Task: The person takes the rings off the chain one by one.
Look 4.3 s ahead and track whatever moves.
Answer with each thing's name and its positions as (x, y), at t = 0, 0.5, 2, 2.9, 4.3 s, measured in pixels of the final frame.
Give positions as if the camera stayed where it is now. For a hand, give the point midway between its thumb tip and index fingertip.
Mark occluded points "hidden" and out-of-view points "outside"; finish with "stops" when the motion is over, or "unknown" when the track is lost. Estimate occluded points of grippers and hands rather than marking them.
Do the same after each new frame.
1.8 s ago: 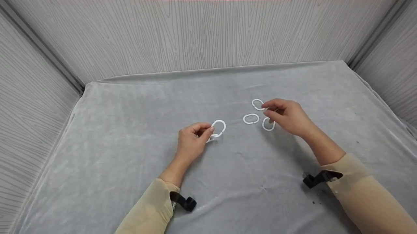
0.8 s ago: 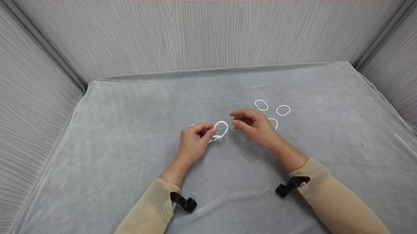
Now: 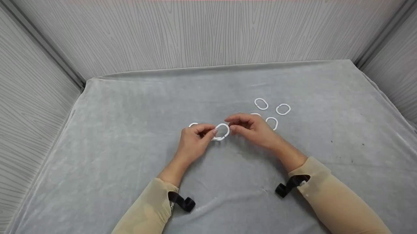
right hand: (225, 122) (225, 123) (222, 132) (224, 125) (226, 120)

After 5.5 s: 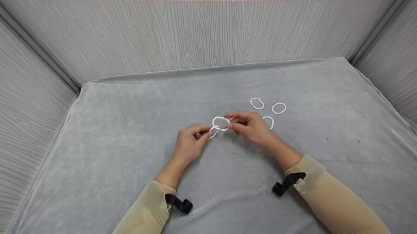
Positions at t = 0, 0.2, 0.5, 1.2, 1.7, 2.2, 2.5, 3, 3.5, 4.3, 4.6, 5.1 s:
left hand: (210, 128) (209, 127) (209, 127) (207, 125) (205, 123) (204, 122) (203, 122) (203, 122) (204, 122) stops
right hand: (223, 119) (223, 118) (224, 119) (223, 121) (224, 123) (224, 124) (223, 125) (222, 129) stops

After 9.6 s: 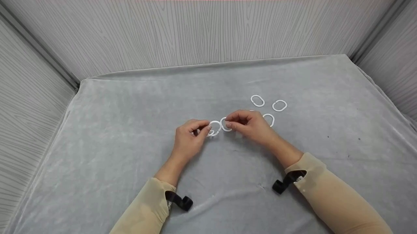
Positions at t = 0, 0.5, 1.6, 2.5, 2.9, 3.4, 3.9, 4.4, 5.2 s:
white oval plastic ring: (214, 128) (216, 131) (218, 134) (218, 132) (220, 125) (221, 121) stops

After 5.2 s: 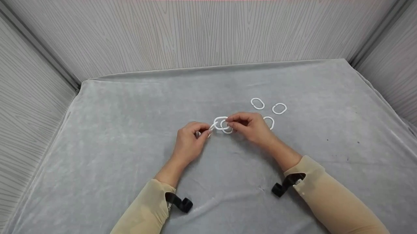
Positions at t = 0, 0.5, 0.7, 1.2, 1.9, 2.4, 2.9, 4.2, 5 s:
white oval plastic ring: (222, 123) (222, 122) (223, 122) (222, 122) (222, 121) (221, 121) (221, 121) (233, 112) (234, 115)
right hand: (225, 120) (225, 121) (225, 121) (224, 121) (224, 121) (225, 121) (224, 121) (232, 113) (233, 115)

